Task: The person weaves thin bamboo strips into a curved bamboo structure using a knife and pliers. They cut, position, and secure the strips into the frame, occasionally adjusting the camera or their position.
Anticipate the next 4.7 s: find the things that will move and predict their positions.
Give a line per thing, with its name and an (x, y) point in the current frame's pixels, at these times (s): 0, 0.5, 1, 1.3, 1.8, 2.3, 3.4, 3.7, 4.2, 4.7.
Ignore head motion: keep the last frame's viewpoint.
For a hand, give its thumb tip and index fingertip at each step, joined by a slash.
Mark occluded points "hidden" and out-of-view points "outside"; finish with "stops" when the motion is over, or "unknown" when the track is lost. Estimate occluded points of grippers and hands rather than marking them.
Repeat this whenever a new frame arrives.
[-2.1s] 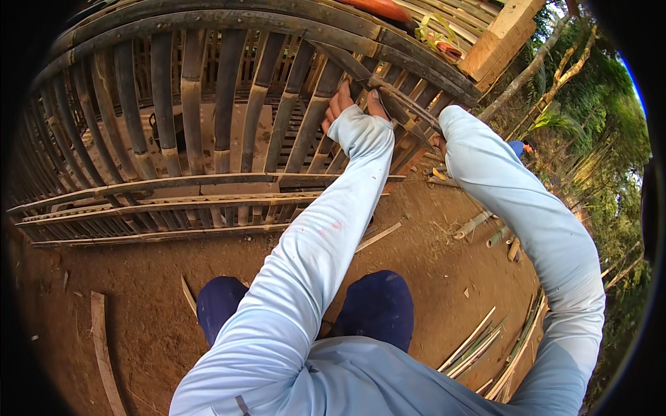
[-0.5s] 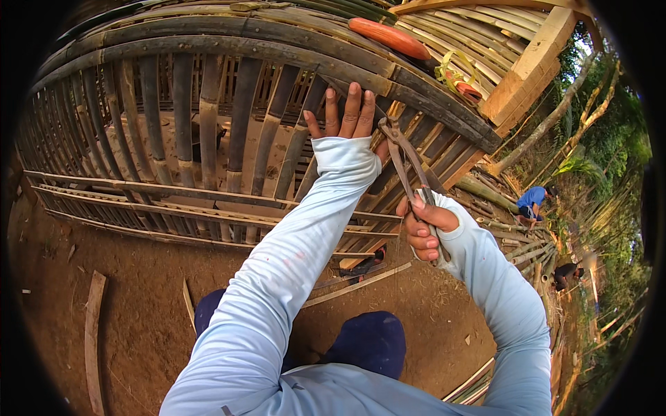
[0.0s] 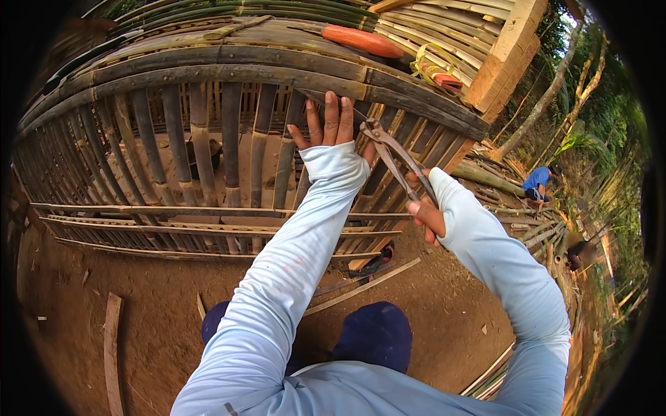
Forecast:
rusty long-handled pliers: (398, 161) (408, 158) (404, 138) (403, 146) (403, 166) (404, 158) (410, 154) (407, 149) (409, 153) (408, 145)
thin metal tie wire: hidden hidden (425, 194) (455, 213) (507, 251) (500, 250) hidden hidden hidden hidden
right hand: (416, 207)/(415, 183) (434, 211)/(435, 161) (448, 165)/(456, 151) (432, 177)/(439, 157) (416, 204)/(413, 190) (443, 211)/(440, 172) (440, 194)/(446, 188) (452, 189)/(456, 177) (443, 200)/(450, 196) (446, 180)/(456, 176)

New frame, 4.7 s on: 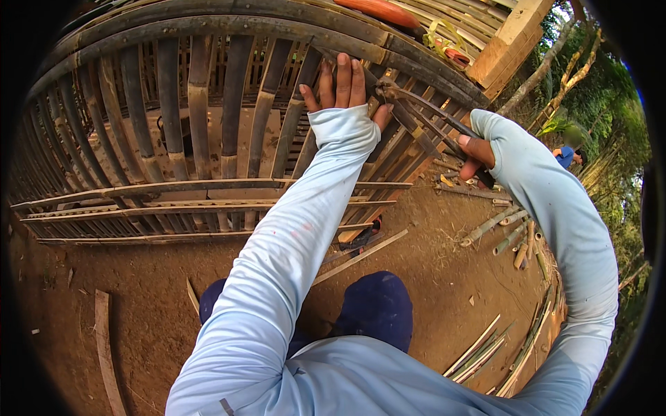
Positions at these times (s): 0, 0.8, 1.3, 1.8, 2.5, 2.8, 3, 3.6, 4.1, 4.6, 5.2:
rusty long-handled pliers: (425, 112) (415, 109) (415, 115) (414, 115) (414, 115) (419, 124) (423, 126) (421, 98) (414, 98) (424, 106) (421, 109)
thin metal tie wire: hidden hidden hidden hidden hidden (401, 177) (410, 175) (447, 207) (509, 198) (559, 190) (547, 195)
right hand: (462, 148)/(470, 145) (456, 153)/(460, 137) (449, 160)/(453, 143) (449, 159)/(451, 145) (446, 159)/(449, 144) (424, 169)/(430, 162) (429, 178)/(434, 159) (456, 104)/(482, 135) (455, 124)/(464, 124) (452, 146)/(465, 145) (452, 149)/(465, 148)

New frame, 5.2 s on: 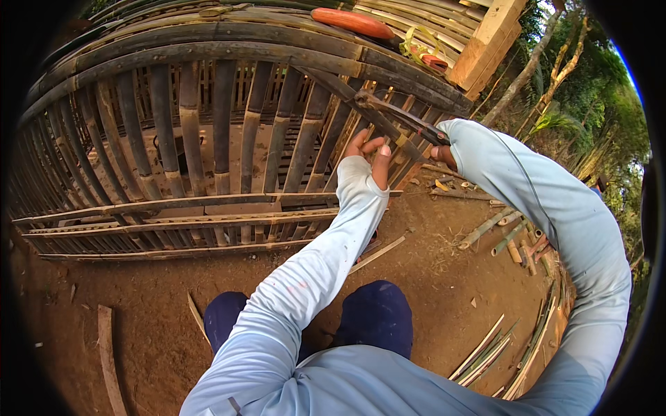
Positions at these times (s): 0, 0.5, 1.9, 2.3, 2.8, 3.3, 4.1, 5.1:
rusty long-handled pliers: (402, 116) (384, 125) (360, 146) (342, 152) (333, 155) (331, 156) (370, 187) (400, 176)
thin metal tie wire: (533, 189) (503, 202) (411, 242) (414, 249) (408, 255) (406, 256) (462, 282) (485, 201)
left hand: (386, 148)/(363, 130) (354, 99)/(383, 108) (341, 137)/(372, 159) (330, 163)/(355, 188) (338, 164)/(343, 196) (336, 165)/(336, 198) (377, 155)/(393, 171) (417, 140)/(424, 154)
right hand: (434, 153)/(448, 151) (424, 174)/(423, 166) (408, 192)/(386, 199) (401, 204)/(401, 211) (391, 206)/(392, 216) (387, 204)/(385, 218) (392, 239)/(386, 240) (427, 224)/(420, 212)

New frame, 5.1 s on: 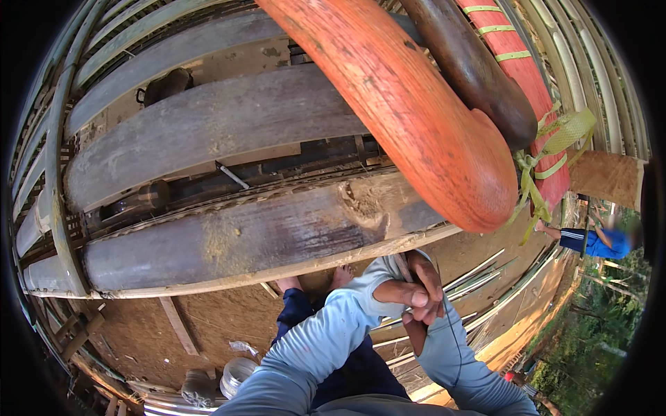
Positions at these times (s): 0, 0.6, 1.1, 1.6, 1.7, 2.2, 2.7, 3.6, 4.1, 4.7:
rusty long-handled pliers: (406, 272) (414, 272) (421, 271) (411, 269) (409, 269) (417, 269) (422, 312) (430, 291) (432, 267) (446, 257)
thin metal tie wire: (455, 338) (439, 334) (482, 340) (447, 340) (448, 340) (463, 337) (472, 342) (484, 333) (491, 331) (514, 325)
left hand: (428, 291)/(429, 297) (438, 278)/(404, 296) (457, 273)/(431, 299) (433, 271)/(417, 291) (425, 262)/(418, 292) (435, 267)/(425, 294) (440, 281)/(430, 295) (435, 264)/(435, 293) (447, 286)/(442, 290) (463, 267)/(441, 283)
right hand: (404, 322)/(407, 305) (393, 302)/(398, 284) (416, 343)/(416, 316) (379, 325)/(391, 297) (376, 323)/(388, 295) (383, 320)/(383, 291) (407, 335)/(408, 322) (414, 346)/(413, 316) (408, 313)/(403, 300) (443, 283)/(431, 289)

